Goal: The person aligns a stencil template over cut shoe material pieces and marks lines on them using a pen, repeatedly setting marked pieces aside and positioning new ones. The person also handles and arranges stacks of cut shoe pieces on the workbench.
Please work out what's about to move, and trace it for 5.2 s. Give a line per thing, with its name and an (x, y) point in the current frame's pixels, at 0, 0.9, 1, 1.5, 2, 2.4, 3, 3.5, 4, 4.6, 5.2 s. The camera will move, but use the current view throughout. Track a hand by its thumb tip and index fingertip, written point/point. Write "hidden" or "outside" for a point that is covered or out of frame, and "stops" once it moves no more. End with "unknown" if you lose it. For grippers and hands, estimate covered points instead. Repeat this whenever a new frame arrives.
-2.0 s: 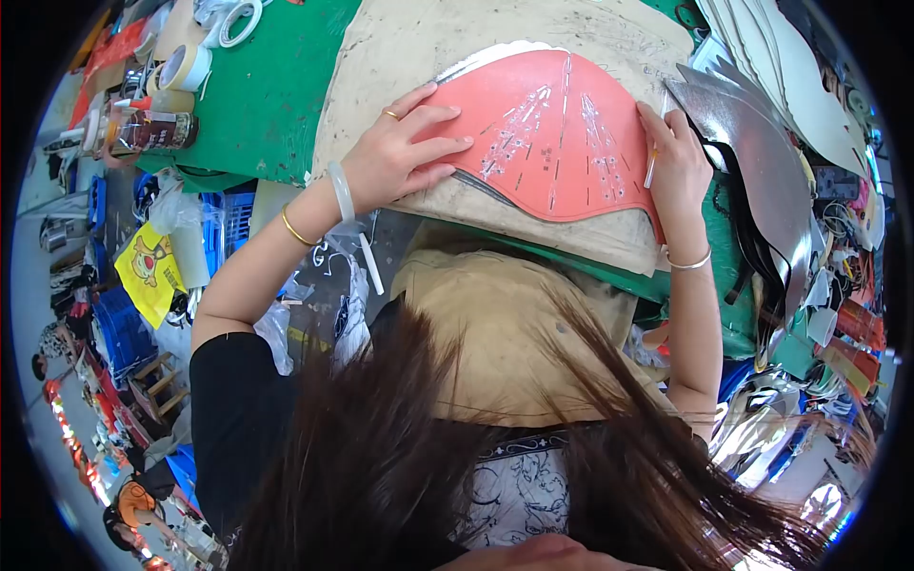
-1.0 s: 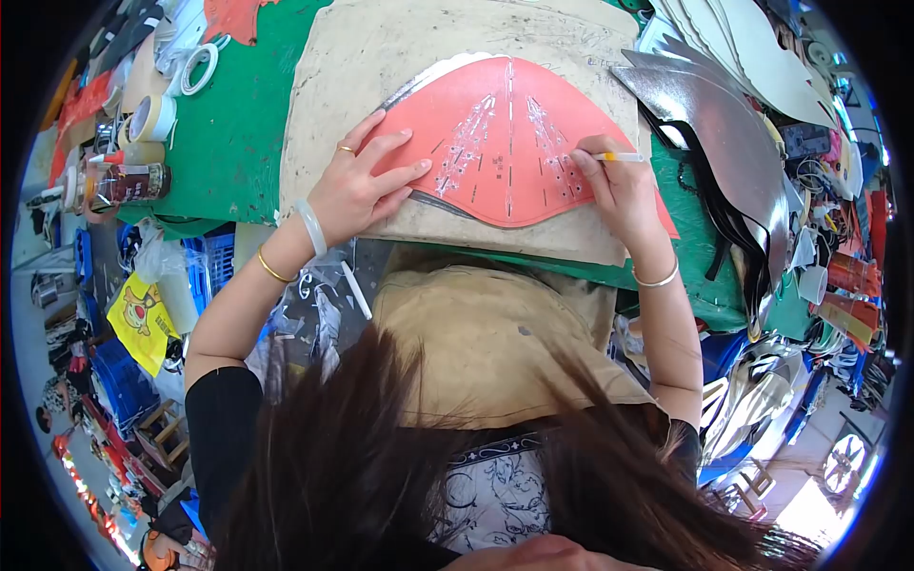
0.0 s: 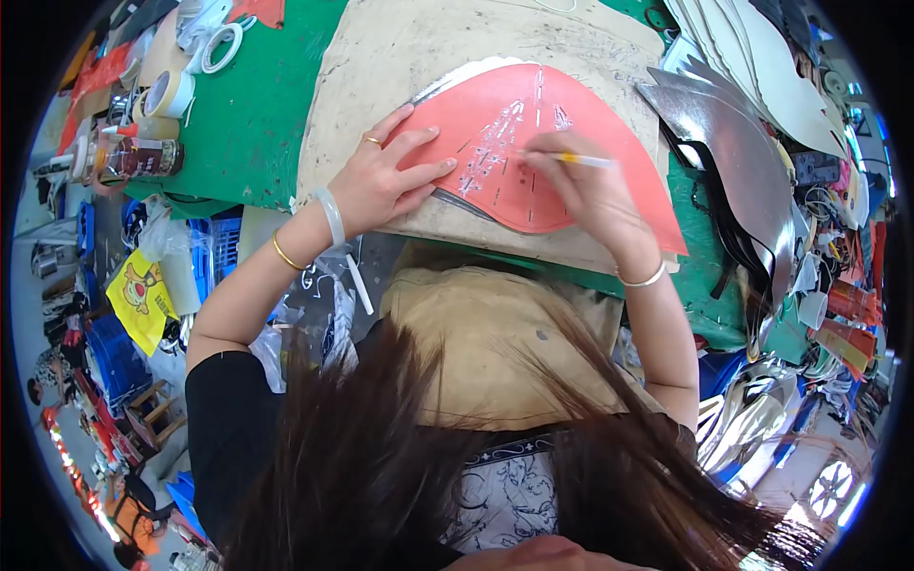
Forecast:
red stencil template: (531, 143) (531, 143) (531, 143) (531, 143) (531, 163) (536, 164) (537, 163) (585, 181) outside (542, 150) (520, 141)
white and yellow pen: (571, 158) (525, 144) (523, 141) (503, 135) (670, 118) (664, 120) (645, 139) (660, 153) (787, 248) (720, 213) (655, 188)
silver shoe piece: (483, 64) (483, 64) (483, 64) (483, 64) (515, 70) (518, 72) (519, 71) (562, 73) (642, 133) (743, 156) (743, 156)
left hand: (418, 184)/(449, 163) (419, 186)/(449, 162) (419, 186)/(450, 163) (419, 186)/(449, 163) (415, 217)/(439, 184) (412, 209)/(409, 147) (415, 220)/(410, 139) (381, 178)/(372, 115) (171, 102)/(185, 65) (396, 120)/(404, 95) (410, 195)/(428, 158)
right hand: (535, 156)/(539, 151) (496, 154)/(505, 149) (491, 153)/(502, 148) (478, 146)/(489, 143) (629, 99)/(626, 98) (627, 103)/(623, 107) (634, 117)/(633, 108) (639, 132)/(646, 124) (773, 178)/(778, 175) (708, 160)/(672, 139) (642, 173)/(635, 147)

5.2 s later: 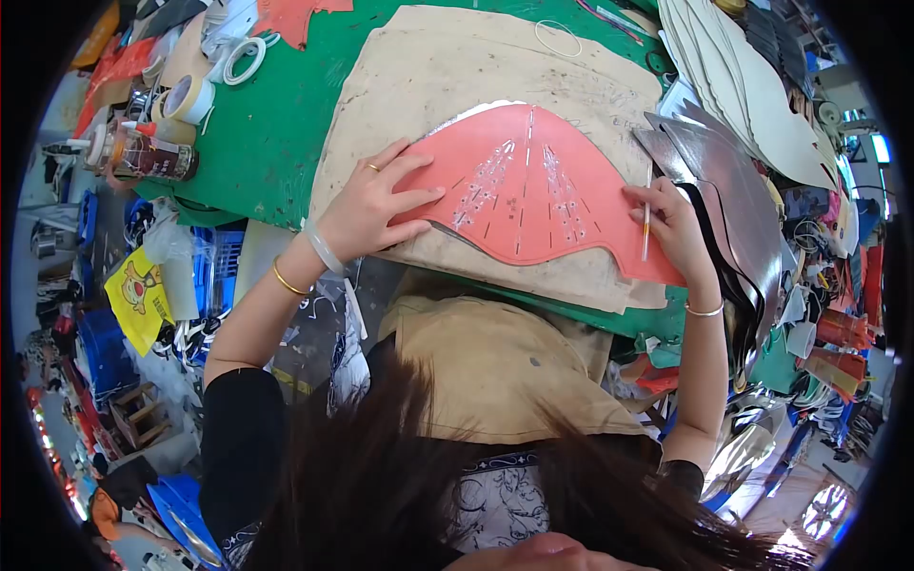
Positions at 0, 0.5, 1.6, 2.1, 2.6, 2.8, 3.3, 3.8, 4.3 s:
white and yellow pen: (646, 228) (571, 194) (573, 193) (618, 202) (611, 204) (599, 204) (520, 191) (496, 182) (577, 163)
right hand: (634, 214)/(628, 190) (558, 199)/(555, 154) (560, 189)/(558, 153) (585, 199)/(590, 197) (575, 202)/(580, 201) (566, 203)/(575, 205) (492, 198)/(499, 191) (471, 188)/(485, 184) (558, 155)/(562, 140)

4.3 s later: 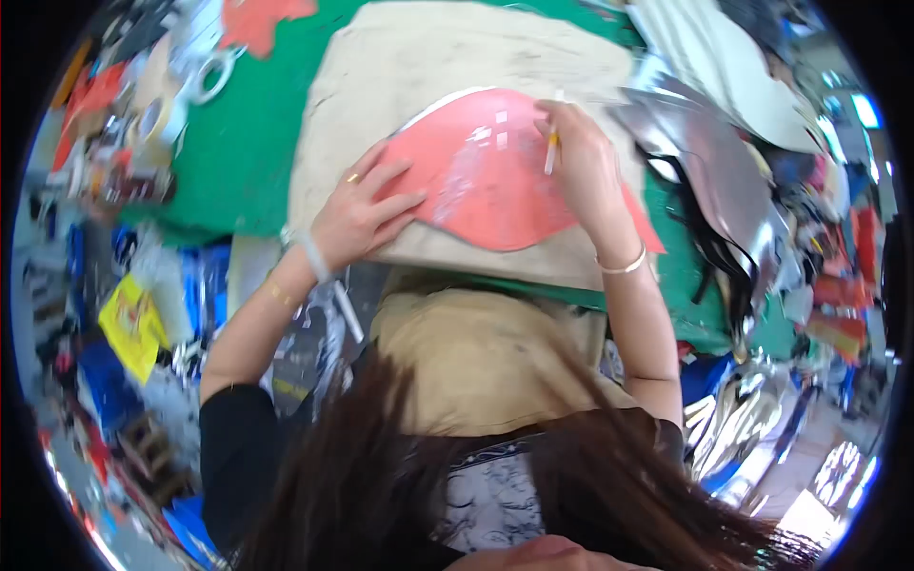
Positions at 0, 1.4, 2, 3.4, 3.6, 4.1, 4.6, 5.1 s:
red stencil template: (503, 168) (532, 180) (476, 166) stops
white and yellow pen: (553, 143) (648, 172) (585, 157) (581, 170) (568, 174) (491, 181) (470, 170) (461, 161)
left hand: (401, 215)/(418, 194) (354, 161)/(357, 121) (390, 226)/(392, 193) (388, 219)/(403, 199) stops
right hand: (532, 136)/(535, 122) (630, 151)/(633, 134) (564, 134)/(566, 122) (542, 171)/(548, 172) (533, 175)/(540, 174) (461, 187)/(468, 180) (444, 181)/(450, 175) (441, 165)/(449, 158)

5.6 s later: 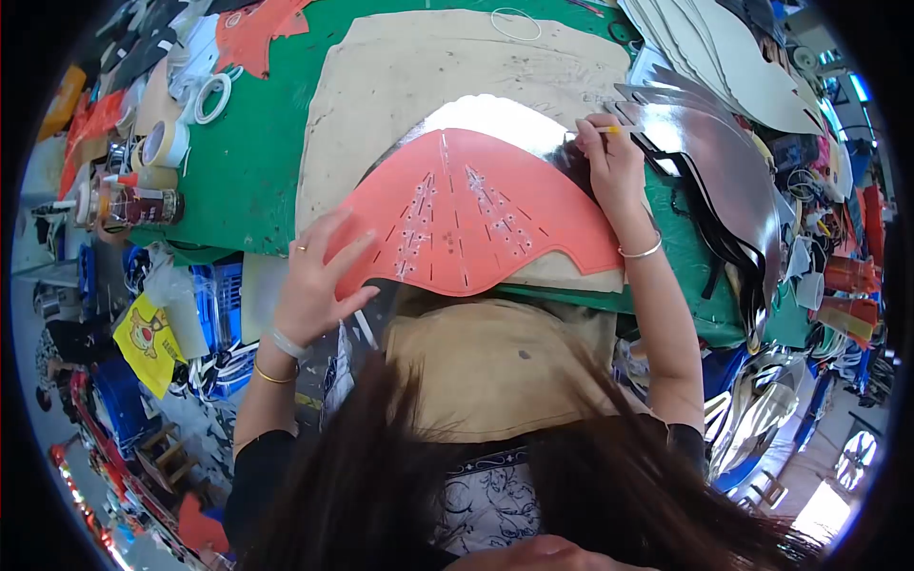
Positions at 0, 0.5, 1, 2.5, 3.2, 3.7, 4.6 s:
red stencil template: (454, 211) (462, 217) (512, 238) (646, 230) stops
white and yellow pen: (611, 130) (609, 130) (795, 208) hidden hidden (850, 355) hidden
silver shoe piece: (493, 118) (494, 121) (611, 97) (698, 178) stops
stack of silver shoe pieces: (717, 183) (717, 183) (717, 183) (717, 183) (717, 183) (717, 183) (715, 208)
left hand: (367, 292)/(371, 234) (360, 290)/(364, 237) (341, 290)/(327, 251) unknown
right hand: (580, 124)/(582, 125) (589, 117)/(592, 119) (766, 166)/(765, 153) unknown

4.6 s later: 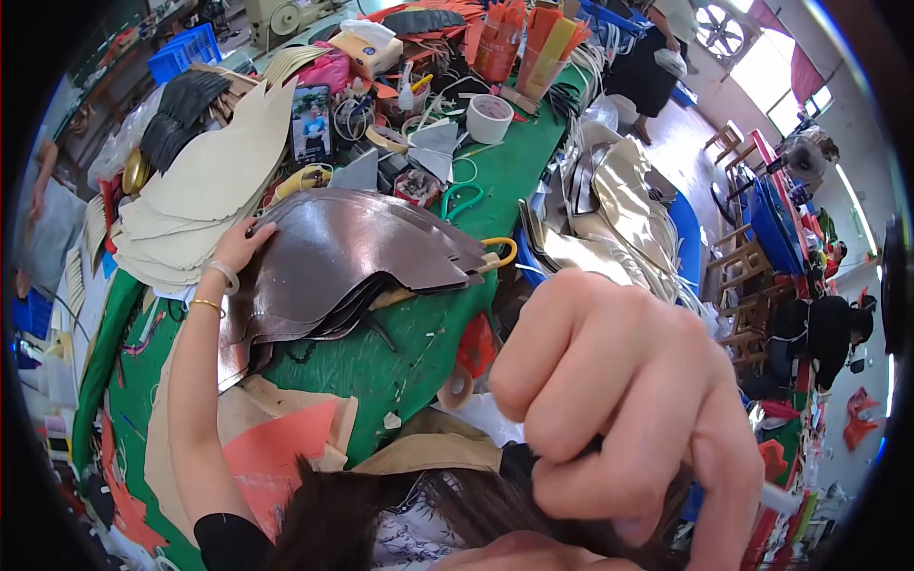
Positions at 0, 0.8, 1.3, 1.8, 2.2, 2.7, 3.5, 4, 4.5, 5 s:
white and yellow pen: (771, 497) (391, 195) (363, 177) (386, 309) (397, 363) (401, 328) hidden hidden hidden hidden
stack of silver shoe pieces: (338, 266) (325, 263) (314, 262) (306, 294) (319, 338) (312, 375) (202, 383) (119, 523) (136, 546) (150, 523)
left hand: (273, 227)/(256, 223) (278, 231)/(270, 232) (262, 259)/(269, 227) (268, 373)/(258, 324) (282, 260)/(265, 237) (257, 382)/(285, 339) (169, 496)/(121, 475) unknown
right hand: (635, 544)/outside (318, 138)/(314, 125) (350, 194)/(365, 194) (376, 315)/(322, 259) (395, 347)/(335, 310) (385, 326)/(351, 290) (241, 420)/(163, 284) (131, 442)/(145, 437) (134, 451)/(147, 470) (178, 386)/(183, 373)

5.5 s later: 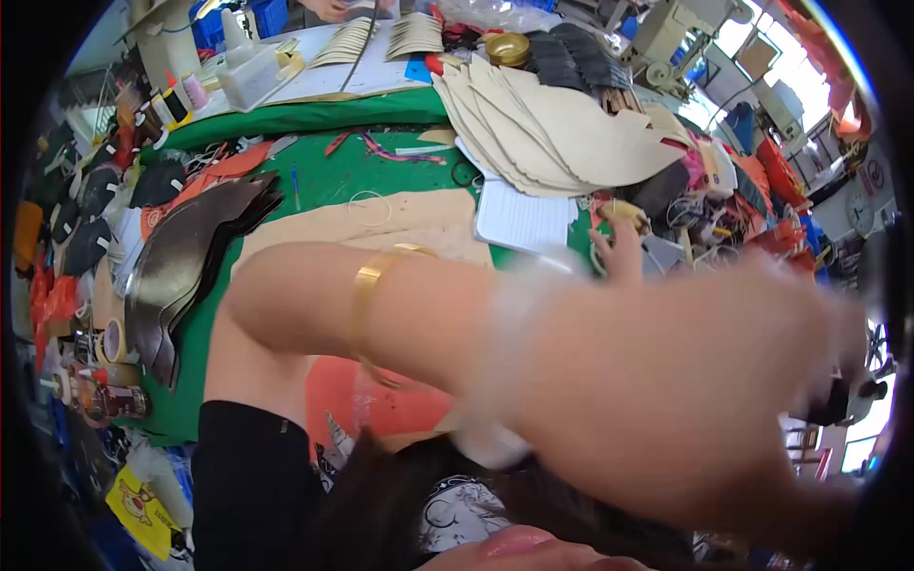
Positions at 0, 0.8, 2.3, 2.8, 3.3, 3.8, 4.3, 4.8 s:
stack of cream-backed gold shoe pieces: (550, 131) (545, 131) (555, 132) (542, 81) (596, 40) (395, 175) (213, 384) (217, 296)
left hand: (786, 448)/(802, 389) (498, 156)/(487, 161) (498, 105)/(499, 112) (528, 115)/(492, 101) (547, 38)/(579, 47) (266, 386)/(293, 355) (208, 506)/(218, 510) (198, 346)/(198, 341)
right hand: (590, 238)/(607, 211) (599, 172)/(591, 149) (538, 171)/(544, 125) (589, 68)/(580, 53) outside (294, 209)/outside (326, 326)/(313, 324) (322, 198)/(311, 194)

